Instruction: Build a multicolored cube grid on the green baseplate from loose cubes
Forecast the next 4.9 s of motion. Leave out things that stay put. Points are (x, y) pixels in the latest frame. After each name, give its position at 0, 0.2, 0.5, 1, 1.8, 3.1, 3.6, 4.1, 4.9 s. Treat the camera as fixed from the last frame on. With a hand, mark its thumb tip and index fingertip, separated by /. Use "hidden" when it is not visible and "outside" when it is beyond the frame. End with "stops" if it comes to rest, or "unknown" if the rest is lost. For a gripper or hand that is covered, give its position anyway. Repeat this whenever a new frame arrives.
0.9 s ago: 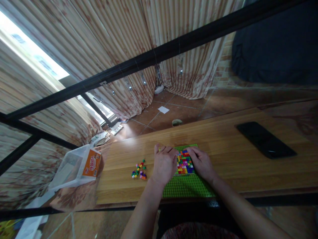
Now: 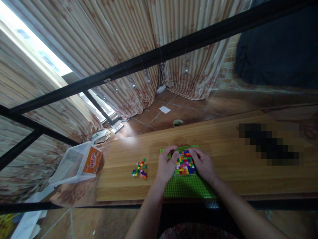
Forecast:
small white cube: hidden hidden hidden hidden hidden (132, 178) (133, 176) (146, 171) (177, 153)
left hand: (177, 153)/(178, 149) (179, 153)/(181, 151) (179, 154)/(180, 151) (179, 154)/(180, 152) (177, 151)/(178, 148) (171, 155)/(178, 152) (171, 154)/(178, 152) unknown
right hand: (190, 150)/(185, 152) (190, 150)/(185, 152) (190, 151)/(185, 152) (190, 151)/(185, 152) (190, 151)/(185, 152) (134, 178)/(133, 181) (134, 175)/(135, 177) (149, 171)/(145, 172) (179, 153)/(177, 153)

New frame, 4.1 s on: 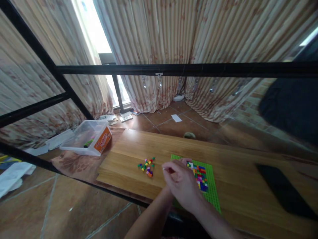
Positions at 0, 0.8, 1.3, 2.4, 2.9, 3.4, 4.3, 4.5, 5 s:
small white cube: (163, 169) (193, 164) (193, 162) hidden hidden hidden hidden hidden hidden
right hand: (166, 170)/(162, 170) (196, 165)/(192, 163) (195, 164)/(192, 163) (191, 160)/(189, 162) (187, 160)/(186, 160) (153, 166)/(152, 168) (184, 170)/(177, 169) (203, 176)/(197, 173) (204, 174)/(200, 172)

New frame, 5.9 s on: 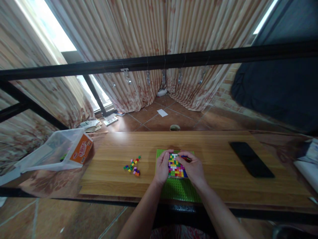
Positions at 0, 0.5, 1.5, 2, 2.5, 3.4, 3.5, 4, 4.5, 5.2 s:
left hand: (169, 153)/(173, 152) (169, 153)/(174, 152) (178, 155)/(177, 154) (179, 155)/(176, 154) (179, 155)/(176, 154) (182, 155)/(176, 153) (181, 155)/(176, 153) (179, 155)/(176, 153) stops
right hand: (177, 157)/(177, 155) (176, 157)/(177, 155) (234, 157)/(242, 155) (236, 156)/(257, 155) (237, 155)/(255, 154) (260, 161)/(262, 158) (256, 158)/(260, 157) (274, 153)/(268, 157) (201, 166)/(198, 161) (191, 164)/(186, 160)

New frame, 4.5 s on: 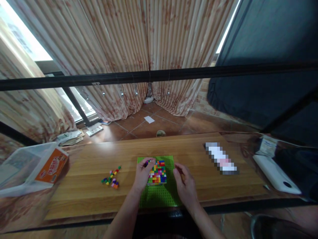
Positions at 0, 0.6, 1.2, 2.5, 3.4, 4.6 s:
small green cube: (120, 167) (120, 167) (120, 167) (120, 167) (121, 163) (156, 163)
left hand: (156, 161)/(155, 162) (155, 161)/(156, 162) (150, 160)/(154, 162) (148, 162)/(152, 162) (147, 162)/(153, 163) (146, 160)/(153, 160)
right hand: (175, 170)/(174, 165) (168, 170)/(164, 166) (159, 160)/(155, 157) (128, 167)/(124, 167) (123, 163)/(120, 163) (155, 163)/(155, 161)

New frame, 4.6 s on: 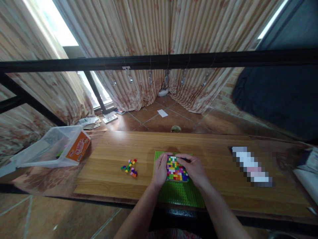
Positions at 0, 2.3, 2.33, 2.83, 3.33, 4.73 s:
small red cube: (135, 161) (135, 161) (135, 161) (142, 161) (151, 163) (180, 156)
right hand: (177, 159)/(175, 156) (139, 164)/(135, 164) (138, 164)/(135, 164) (130, 165)/(131, 158) (156, 165)/(148, 164) (181, 157)/(180, 153)

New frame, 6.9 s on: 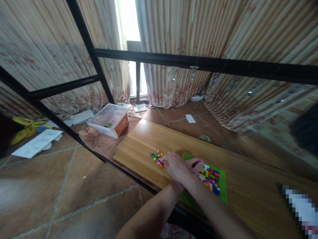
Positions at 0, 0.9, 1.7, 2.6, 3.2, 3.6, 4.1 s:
small purple cube: (161, 164) (190, 161) (210, 185) hidden hidden hidden hidden
small orange cube: (161, 167) (187, 160) (207, 180) (214, 166) (214, 165) stops
right hand: (163, 163)/(160, 165) (190, 163)/(185, 161) (210, 188)/(208, 189) (216, 166)/(211, 166) (215, 166)/(210, 166) stops

